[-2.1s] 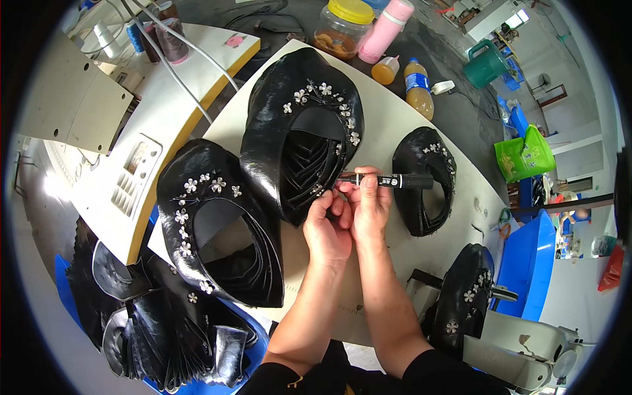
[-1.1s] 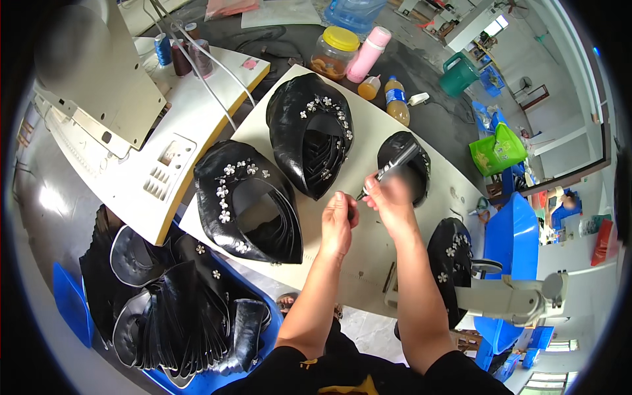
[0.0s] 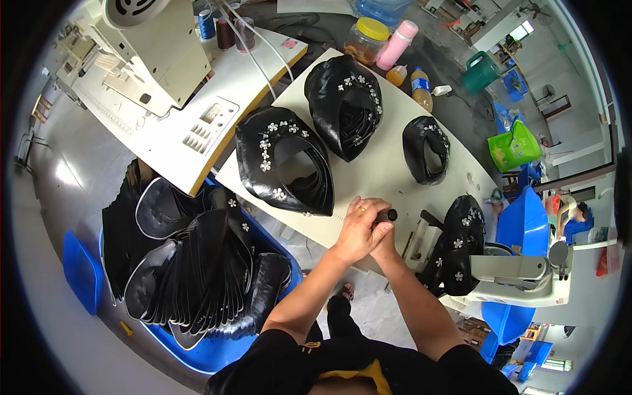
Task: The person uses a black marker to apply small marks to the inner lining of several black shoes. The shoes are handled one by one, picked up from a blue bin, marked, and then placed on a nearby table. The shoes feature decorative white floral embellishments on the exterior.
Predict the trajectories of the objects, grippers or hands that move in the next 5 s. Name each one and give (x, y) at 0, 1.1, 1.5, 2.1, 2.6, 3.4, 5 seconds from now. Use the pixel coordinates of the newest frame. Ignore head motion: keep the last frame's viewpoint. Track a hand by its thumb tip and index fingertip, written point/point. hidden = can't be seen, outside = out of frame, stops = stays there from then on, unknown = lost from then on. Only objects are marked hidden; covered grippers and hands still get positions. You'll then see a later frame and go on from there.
black marker pen: (386, 215) (397, 288) (567, 231) (412, 101) (379, 99) (379, 115) (369, 132)
black marker cap: hidden (361, 300) (340, 335) (353, 161) (320, 126) stops
stack of black flowered shoe uppers with straps: (344, 105) (344, 105) (344, 105) (344, 105) (325, 81) (332, 80) (331, 78)
left hand: (395, 227)/(386, 206) (375, 308)/(373, 294) (357, 343)/(353, 335) (358, 146)/(362, 147) (323, 110)/(334, 117) (332, 111)/(339, 115) (331, 114)/(335, 114)
right hand: (363, 214)/(362, 205) (388, 292)/(386, 277) unknown

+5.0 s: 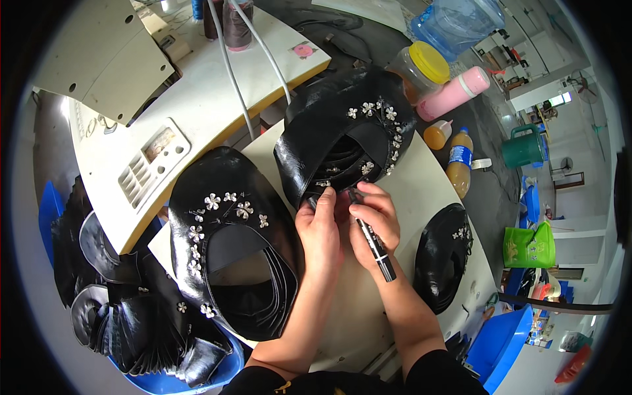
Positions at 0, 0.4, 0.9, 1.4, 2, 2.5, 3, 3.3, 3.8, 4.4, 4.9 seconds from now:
black marker pen: (373, 240) (368, 244) (370, 242) (375, 240) (365, 246) (363, 253) (357, 246) (358, 249) (362, 246) (414, 215) (299, 275)
black marker cap: (312, 203) (312, 203) (312, 203) (310, 202) (306, 203) hidden hidden hidden hidden (335, 218) (207, 343)
left hand: (327, 188)/(335, 188) (326, 187)/(334, 187) (327, 188)/(334, 188) (325, 188)/(334, 187) (319, 190)/(334, 189) (320, 190)/(337, 188) (317, 190)/(334, 186) (317, 190)/(332, 186) (319, 189)/(333, 184) (347, 208)/(345, 198) (223, 324)/(210, 326)
right hand: (354, 210)/(353, 206) (354, 211)/(352, 206) (354, 210)/(354, 202) (353, 212)/(356, 201) (347, 213)/(348, 205) (347, 215)/(346, 211) (345, 213)/(342, 207) (344, 214)/(340, 208) (352, 208)/(349, 204) (390, 210)/(399, 189) (280, 258)/(285, 235)

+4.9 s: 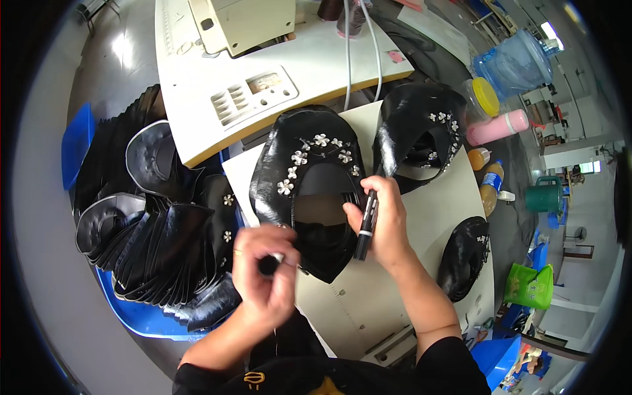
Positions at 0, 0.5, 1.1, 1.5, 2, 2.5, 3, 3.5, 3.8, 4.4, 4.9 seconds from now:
black marker pen: (367, 223) (418, 222) (493, 227) (372, 225) (339, 252) (358, 235) (358, 217) (360, 226) (346, 236) (340, 258) (365, 235)
black marker cap: (269, 265) (256, 245) (340, 304) hidden hidden hidden hidden hidden hidden hidden hidden
stack of black flowered shoe uppers: (308, 190) (308, 190) (308, 190) (312, 187) (276, 192) (273, 188) (272, 191) (275, 191) (271, 196) stops
black shoe upper with white flowers: (308, 188) (338, 207) (463, 214) (455, 212) stops
left hand: (292, 249)/(284, 245) (279, 235)/(270, 230) (360, 303)/(354, 302) (373, 246)/(376, 248) (314, 246)/(311, 227) (297, 234)/(307, 231) (295, 234)/(310, 229) (297, 239)/(311, 232) (291, 241)/(316, 234) (298, 243)/(306, 238) (305, 248)/(302, 242)
right hand: (353, 207)/(368, 184) (396, 193)/(408, 171) (494, 221)/(501, 214) (365, 205)/(380, 186) (319, 226)/(334, 210) (335, 226)/(342, 203) (327, 217)/(337, 205) (331, 224)/(337, 205) (322, 243)/(326, 210) (315, 263)/(321, 228) (330, 238)/(336, 223)

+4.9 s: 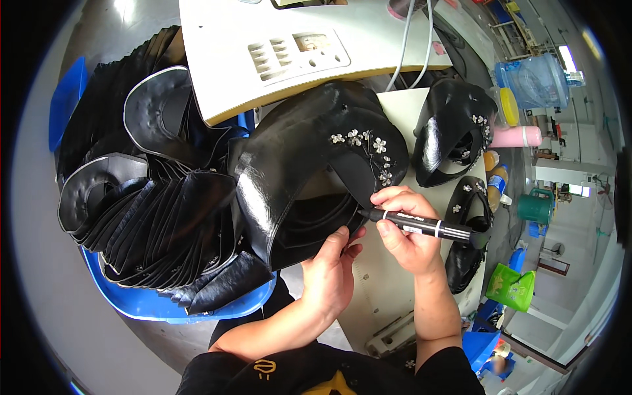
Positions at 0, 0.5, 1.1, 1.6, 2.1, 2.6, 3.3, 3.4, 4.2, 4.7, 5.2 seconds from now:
black marker pen: (417, 224) (405, 251) (402, 255) (407, 250) (405, 256) (406, 256) (395, 259) (397, 257) (395, 260) (393, 260) (409, 255)
right hand: (379, 223)/(388, 208) (375, 239)/(376, 224) (379, 240)/(372, 234) (380, 242)/(374, 231) (376, 241)/(370, 231) (376, 243)/(375, 230) (370, 242)/(377, 229) (370, 241)/(379, 228) (369, 242)/(383, 229) (367, 243)/(381, 229) (379, 241)/(392, 229)

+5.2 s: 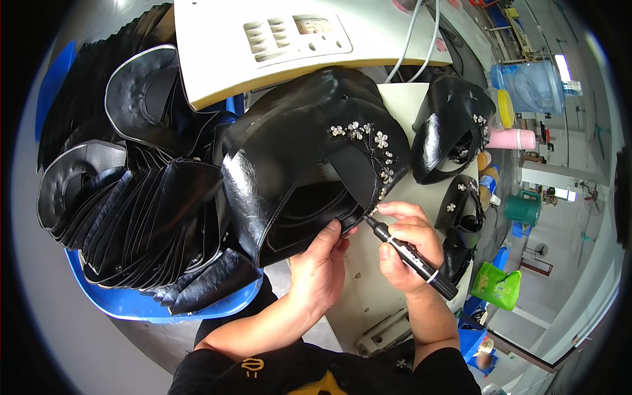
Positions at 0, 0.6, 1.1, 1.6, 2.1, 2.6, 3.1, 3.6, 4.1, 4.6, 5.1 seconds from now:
black marker pen: (410, 257) (324, 286) (250, 283) (434, 213) (439, 282) (481, 291) (458, 296) (430, 271) (486, 304) (290, 265) (440, 164)
black marker cap: hidden hidden hidden (265, 211) (286, 203) (283, 201) (281, 202) (282, 203) (275, 205) (218, 206) (249, 251)
stack of black flowered shoe uppers with straps: (451, 127) (451, 127) (451, 127) (451, 127) (451, 127) (451, 127) (451, 127) (451, 127) (451, 127) (451, 127) (468, 124)
stack of black flowered shoe uppers: (312, 163) (304, 160) (324, 146) (359, 150) (373, 150) (365, 148) (366, 146) (367, 146) (364, 149) (359, 172) (359, 172)
small stack of black flowered shoe uppers: (456, 256) (456, 256) (456, 256) (456, 256) (459, 249) (465, 260) (456, 259) (454, 251) (472, 249) (366, 159) hidden
black shoe upper with white flowers: (460, 207) (460, 207) (460, 207) (461, 211) (448, 234) (453, 252) (446, 253) (446, 246) (457, 244) (356, 153) hidden
left hand: (332, 223)/(336, 216) (331, 257)/(337, 248) (262, 267)/(262, 253) (282, 193)/(297, 181) (313, 197)/(321, 184) (307, 196)/(315, 182) (309, 198)/(317, 183) (312, 197)/(317, 184) (309, 194)/(306, 177) (241, 190)/(247, 183) (276, 237)/(274, 221)
right hand: (377, 242)/(393, 229) (295, 280)/(310, 252) (242, 256)/(238, 234) (445, 206)/(459, 197) (448, 281)/(466, 270) (478, 285)/(492, 283) (451, 294)/(470, 290) (435, 274)/(457, 266) (489, 276)/(505, 281) (300, 235)/(309, 220) (438, 145)/(458, 145)

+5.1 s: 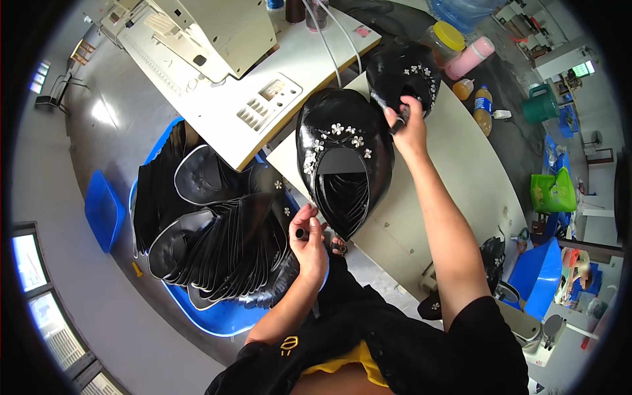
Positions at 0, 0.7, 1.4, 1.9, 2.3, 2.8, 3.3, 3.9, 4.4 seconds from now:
black marker pen: (400, 119) (423, 122) (482, 127) (440, 132) (440, 145) (470, 143) (478, 137) (468, 128) (497, 176)
black marker cap: (302, 234) (326, 223) (320, 224) (320, 227) (319, 242) (398, 208) (401, 212) (401, 210) (407, 210)
stack of black flowered shoe uppers with straps: (403, 79) (411, 81) (428, 80) stops
black flowered shoe upper with strap: (405, 79) (416, 80) (472, 121) (443, 92) (434, 100) (468, 163) (466, 170) (466, 170) hidden
black flowered shoe upper with strap: hidden hidden hidden hidden hidden (415, 88) (427, 111) (429, 117) (469, 170)
left hand: (314, 219)/(311, 211) (340, 214)/(333, 201) (332, 214)/(328, 202) (333, 216)/(328, 205) (329, 225)/(325, 215) (413, 204)/(411, 200) stops
right hand: (388, 110)/(406, 98) (417, 116)/(423, 96) (473, 115)/(491, 102) (441, 121)/(454, 106) (447, 138)/(458, 130) (465, 130)/(474, 127) (462, 129)/(469, 121) (462, 127)/(469, 120) (489, 176)/(494, 164)

